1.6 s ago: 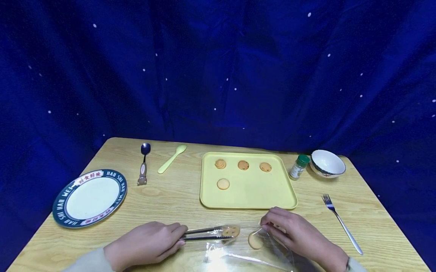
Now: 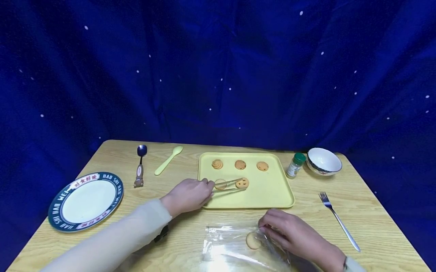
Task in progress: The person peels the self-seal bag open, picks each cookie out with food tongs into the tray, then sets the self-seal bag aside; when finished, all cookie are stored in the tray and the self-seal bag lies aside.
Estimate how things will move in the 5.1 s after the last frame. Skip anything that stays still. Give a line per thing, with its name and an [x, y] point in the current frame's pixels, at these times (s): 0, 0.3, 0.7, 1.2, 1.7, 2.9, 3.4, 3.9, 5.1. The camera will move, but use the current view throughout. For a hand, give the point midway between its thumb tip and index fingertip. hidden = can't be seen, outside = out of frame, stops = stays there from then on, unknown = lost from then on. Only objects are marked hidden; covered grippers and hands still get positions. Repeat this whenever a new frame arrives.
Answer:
metal food tongs: [219, 187] [220, 188] [214, 188] [183, 214] [193, 239] [217, 237] [227, 238] [221, 240] [198, 200]
plain round cookie: [253, 240] [253, 240] [253, 240] [253, 240] [253, 240] [253, 240] [253, 240] [248, 240] [224, 192]
left hand: [210, 189] [212, 189] [204, 192] [172, 213] [182, 235] [203, 235] [212, 236] [207, 239] [188, 204]

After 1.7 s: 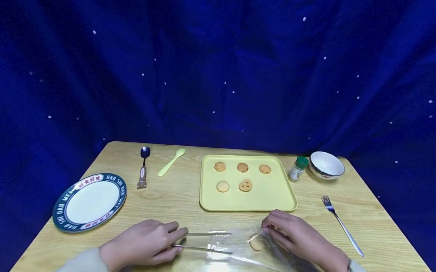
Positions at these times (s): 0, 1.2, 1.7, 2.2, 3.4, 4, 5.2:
metal food tongs: [196, 241] [219, 239] [229, 240] [224, 243] [200, 202] [252, 192] [250, 185]
plain round cookie: [256, 242] [256, 242] [256, 242] [252, 242] [228, 194] [274, 187] [271, 186]
left hand: [184, 237] [206, 237] [214, 238] [210, 241] [191, 205] [243, 195] [241, 185]

